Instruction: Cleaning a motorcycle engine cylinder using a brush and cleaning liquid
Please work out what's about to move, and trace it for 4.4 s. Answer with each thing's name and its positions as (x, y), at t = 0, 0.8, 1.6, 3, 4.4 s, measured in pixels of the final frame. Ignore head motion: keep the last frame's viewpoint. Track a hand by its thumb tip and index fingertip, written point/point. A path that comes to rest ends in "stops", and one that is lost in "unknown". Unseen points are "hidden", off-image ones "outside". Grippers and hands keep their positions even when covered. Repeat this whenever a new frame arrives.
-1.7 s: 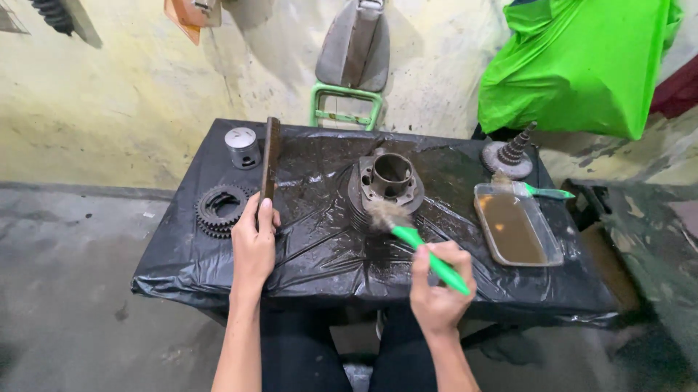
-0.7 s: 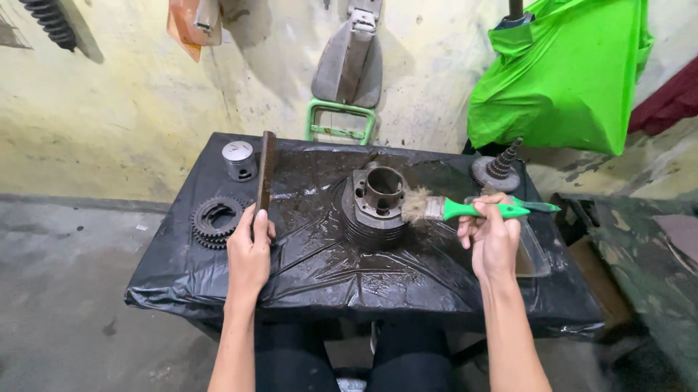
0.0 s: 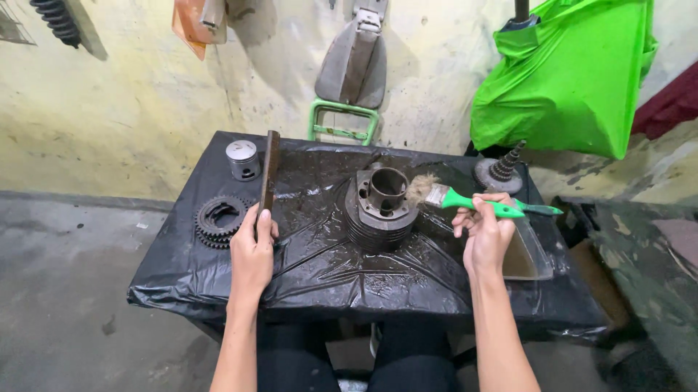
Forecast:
green-handled paintbrush with frayed bristles: (460, 201) (422, 167) (462, 213) (362, 257) (438, 213)
right hand: (476, 198)/(479, 197) (432, 162)/(432, 163) (474, 212)/(472, 212) (363, 272)/(357, 263) (441, 217)/(434, 212)

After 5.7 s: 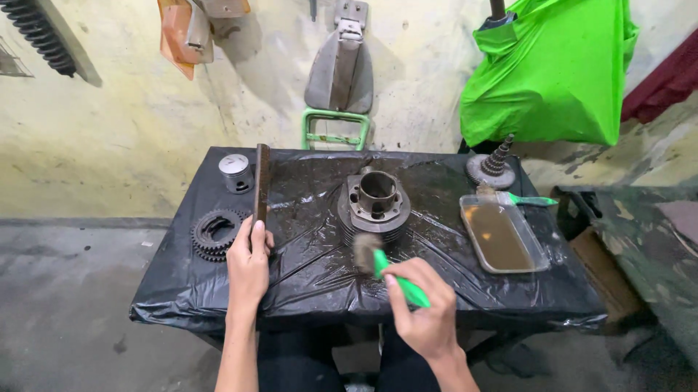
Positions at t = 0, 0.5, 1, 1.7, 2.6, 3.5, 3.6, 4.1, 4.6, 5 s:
green-handled paintbrush with frayed bristles: (387, 271) (445, 257) (379, 262) (413, 272) (372, 268) (338, 224) (336, 239) (326, 210) (352, 224) (349, 246)
long dark rusty metal bar: (262, 193) (263, 194) (261, 193) (244, 182) (262, 198) stops
left hand: (258, 223)/(268, 240) (259, 225)/(268, 241) (257, 224)/(271, 219) (248, 215)/(235, 192) (262, 226)/(253, 207) stops
right hand: (391, 277)/(384, 276) (453, 259)/(445, 263) (383, 267)/(379, 269) (418, 276)/(411, 278) (377, 279)/(374, 276) (331, 239)/(329, 233) (328, 254)/(324, 249) (318, 235)/(314, 224) (345, 241)/(345, 236) (338, 268)/(339, 259)

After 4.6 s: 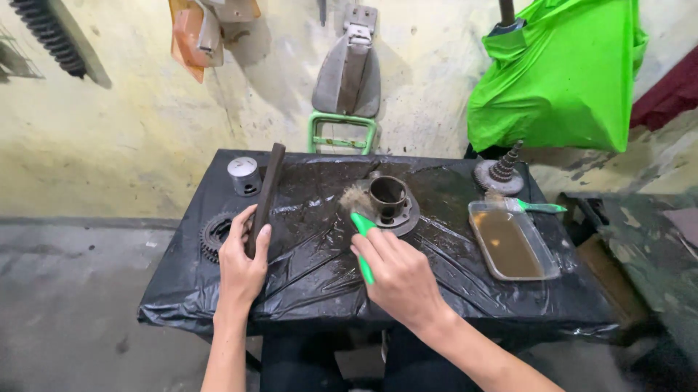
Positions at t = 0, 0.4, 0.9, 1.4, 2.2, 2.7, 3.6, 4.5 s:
green-handled paintbrush with frayed bristles: (362, 230) (359, 252) (403, 264) (402, 255) (389, 232) (411, 233) (326, 197) (335, 212)
right hand: (354, 247)/(355, 242) (348, 275)/(348, 265) (399, 280)/(395, 272) (404, 270)/(398, 265) (389, 246)/(385, 243) (409, 235)/(408, 238) (316, 215)/(312, 211) (324, 219)/(327, 219)

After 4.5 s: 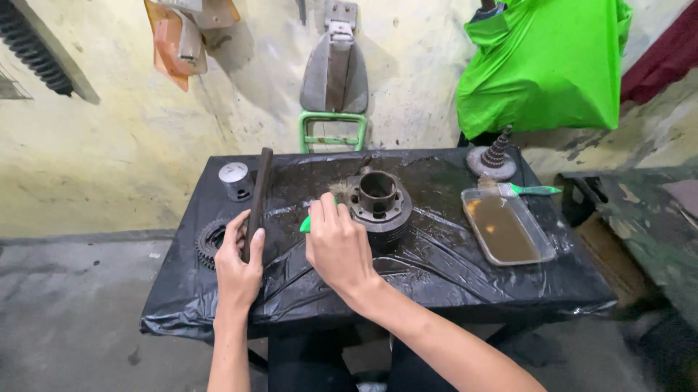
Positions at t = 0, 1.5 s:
right hand: (314, 218)/(317, 218) (319, 202)/(314, 190)

